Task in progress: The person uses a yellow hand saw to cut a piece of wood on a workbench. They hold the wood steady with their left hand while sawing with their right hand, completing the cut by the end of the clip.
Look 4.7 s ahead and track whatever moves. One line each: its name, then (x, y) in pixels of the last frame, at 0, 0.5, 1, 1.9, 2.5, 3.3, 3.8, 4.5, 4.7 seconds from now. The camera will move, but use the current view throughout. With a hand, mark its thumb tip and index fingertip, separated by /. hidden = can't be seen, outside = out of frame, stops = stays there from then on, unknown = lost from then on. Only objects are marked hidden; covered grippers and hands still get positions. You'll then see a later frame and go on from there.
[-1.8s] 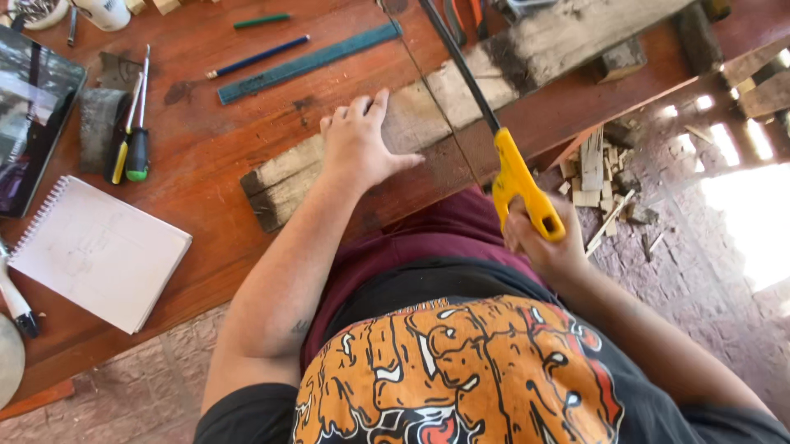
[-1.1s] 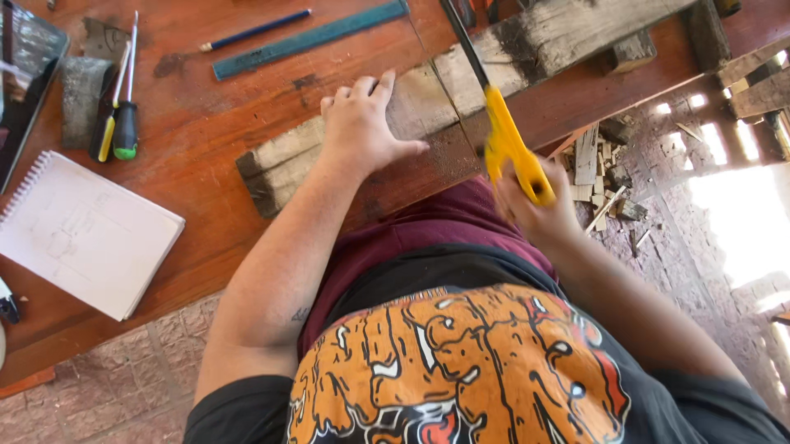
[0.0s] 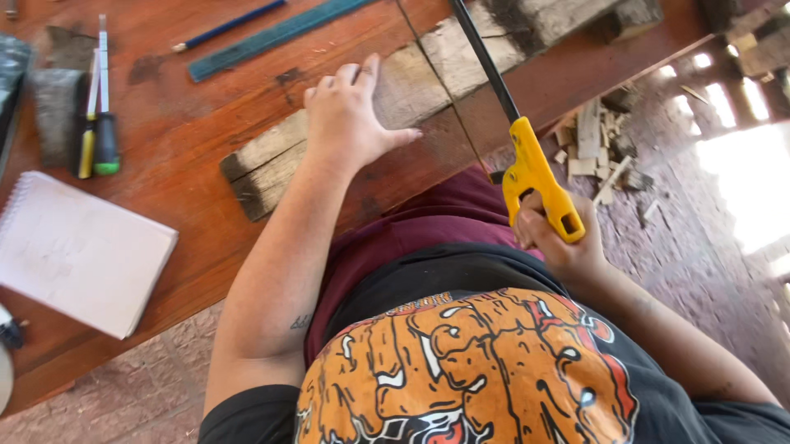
yellow-handled hacksaw: (523, 132) (518, 155) (529, 151) (534, 153) (530, 144) (465, 54) (479, 68) (533, 138) (473, 45)
long weathered wooden plank: (488, 43) (460, 62) (491, 45) (498, 37) (497, 38) (494, 42) (497, 40) stops
left hand: (423, 136)/(376, 57) (392, 127)/(383, 66) (384, 137)/(386, 79) (390, 124)/(384, 74) (395, 126)/(389, 75) (383, 118)/(388, 67) (387, 119)/(389, 69) (390, 116)/(386, 102) (382, 114)/(389, 67)
right hand: (526, 216)/(528, 230) (510, 235)/(525, 240) (535, 224)/(546, 221) (537, 226)/(540, 236) (537, 221)/(544, 234) (487, 151)/(488, 139) (500, 164)/(510, 175) (534, 213)/(534, 220) (498, 141)/(497, 152)

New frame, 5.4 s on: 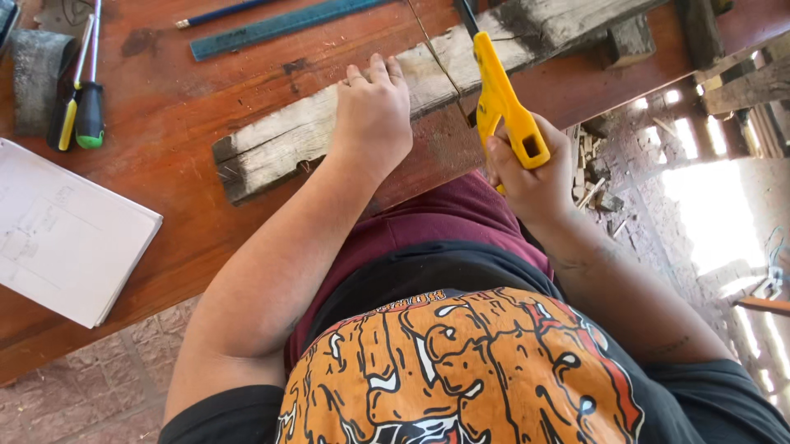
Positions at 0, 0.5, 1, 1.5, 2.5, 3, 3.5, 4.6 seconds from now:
yellow-handled hacksaw: (484, 48) (484, 87) (478, 72) (503, 40) (476, 78) (483, 75) (499, 57) (477, 26)
long weathered wooden plank: (509, 37) (491, 48) (494, 47) (510, 37) (490, 46) (495, 45) (506, 36) (502, 37)
left hand: (389, 112)/(391, 58) (426, 136)/(384, 49) (427, 135)/(382, 55) (431, 112)/(384, 44) (402, 96)/(376, 59) (424, 135)/(380, 50) (424, 140)/(387, 57) (432, 134)/(387, 50)
right hand: (490, 140)/(497, 146) (482, 167)/(496, 182) (483, 168)/(499, 169) (516, 141)/(520, 142) (483, 184)/(490, 175) (490, 179)/(494, 173) (517, 160)/(518, 160) (497, 125)/(498, 141)

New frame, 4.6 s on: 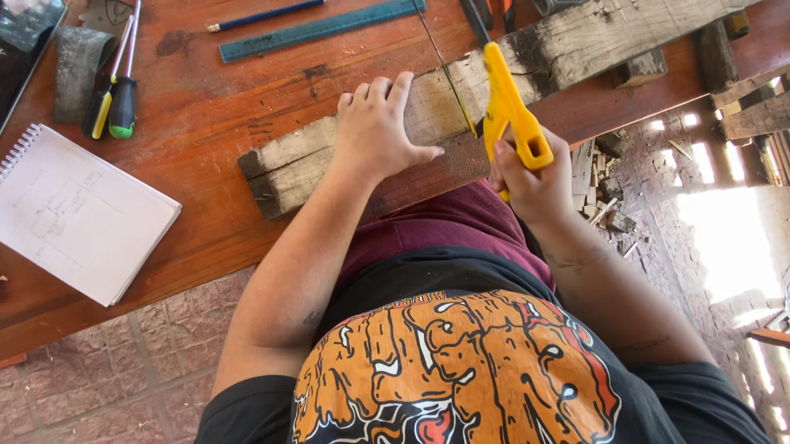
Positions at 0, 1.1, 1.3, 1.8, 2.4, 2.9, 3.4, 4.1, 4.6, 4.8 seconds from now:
yellow-handled hacksaw: (494, 58) (500, 56) (546, 130) (551, 126) (546, 111) (549, 129) (522, 129) (448, 5) (546, 149) (496, 68)
long weathered wooden plank: (518, 67) (521, 67) (512, 68) (507, 72) (502, 77) (509, 74) (518, 71) (525, 62) (525, 66) (527, 69)
left hand: (445, 153)/(408, 72) (445, 148)/(407, 67) (444, 151)/(408, 69) (445, 151)/(407, 69) (445, 152)/(410, 70) (445, 153)/(408, 70) (424, 110)/(400, 87) (421, 103)/(398, 85) stops
right hand: (507, 151)/(508, 166) (507, 145)/(513, 170) (545, 211)/(544, 222) (548, 207)/(547, 222) (538, 196)/(539, 208) (549, 218)/(548, 231) (524, 241)/(529, 193) (472, 89)/(464, 68) (545, 235)/(550, 214) (507, 160)/(509, 141)

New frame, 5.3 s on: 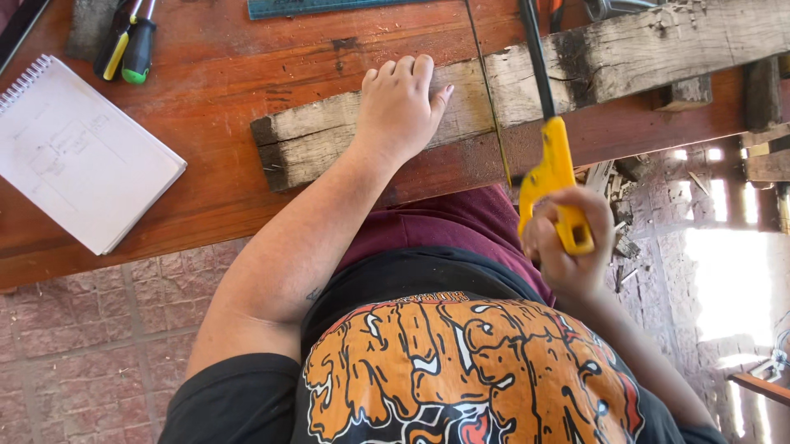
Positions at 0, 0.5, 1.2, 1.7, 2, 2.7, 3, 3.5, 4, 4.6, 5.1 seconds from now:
yellow-handled hacksaw: (554, 132) (562, 150) (541, 153) (576, 155) (577, 56) (557, 52) (584, 55) (584, 23) (540, 94) (536, 159) (553, 143)
long weathered wooden plank: (555, 74) (559, 76) (559, 74) (571, 64) (582, 15) (570, 15) (585, 19) (587, 20) (564, 33) (559, 41) (566, 37)
left hand: (448, 86)/(425, 70) (462, 95)/(428, 70) (448, 158)/(440, 65) (442, 126)/(439, 114) (451, 80)/(417, 66) (447, 107)/outside (463, 132)/(455, 15) (450, 134)/(443, 29) (456, 130)/(440, 22) (454, 135)/(444, 25) (453, 135)/(442, 23)
right hand: (542, 218)/(549, 205) (547, 227)/(558, 213) (528, 240)/(557, 193) (561, 236)/(589, 184) (560, 153)/(585, 102) (540, 146)/(564, 97) (569, 157)/(595, 102) (575, 139)/(601, 74) (532, 172)/(560, 132) (535, 223)/(554, 192) (542, 212)/(569, 178)

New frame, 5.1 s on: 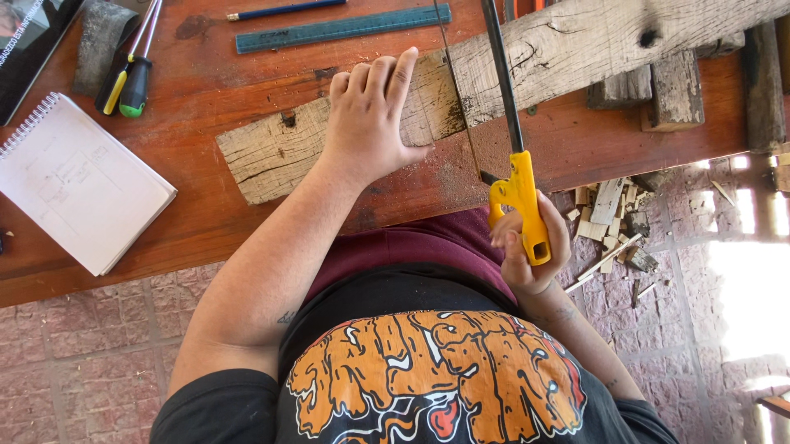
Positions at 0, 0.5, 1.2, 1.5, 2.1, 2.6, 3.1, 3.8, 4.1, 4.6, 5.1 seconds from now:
yellow-handled hacksaw: (521, 165) (511, 126) (536, 199) (528, 138) (541, 212) (540, 200) (546, 190) (542, 195) (525, 124) (516, 151) (538, 191)
long weathered wooden plank: (537, 58) (536, 59) (536, 63) (537, 67) (532, 77) (534, 62) (538, 61) (537, 66) (543, 63) (536, 68) (537, 70)
right hand: (513, 233)/(537, 201) (510, 201)/(525, 168) (524, 241)/(547, 210) (522, 205)/(541, 175) (532, 256)/(551, 226) (549, 269)/(565, 230) (544, 263)/(568, 233) (528, 256)/(540, 226) (529, 203)/(542, 171) (519, 223)/(532, 190) (525, 248)/(543, 213)

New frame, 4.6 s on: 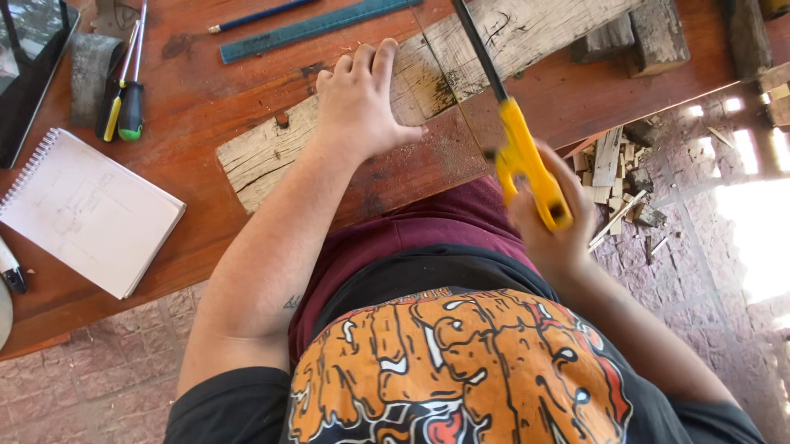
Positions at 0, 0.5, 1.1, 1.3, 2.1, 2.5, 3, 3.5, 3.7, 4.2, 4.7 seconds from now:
yellow-handled hacksaw: (511, 112) (538, 149) (530, 121) (497, 57) (486, 42) (514, 86) (533, 176) (523, 144) (527, 163) (526, 176) (525, 182)
right hand: (524, 183)/(533, 147) (533, 208)/(547, 170) (533, 187)/(540, 154) (509, 155)/(518, 109) (510, 131)/(516, 88) (522, 160)/(522, 130) (535, 232)/(545, 195) (523, 212)/(530, 172) (535, 226)/(542, 192) (518, 251)/(523, 259) (517, 248)/(516, 258)

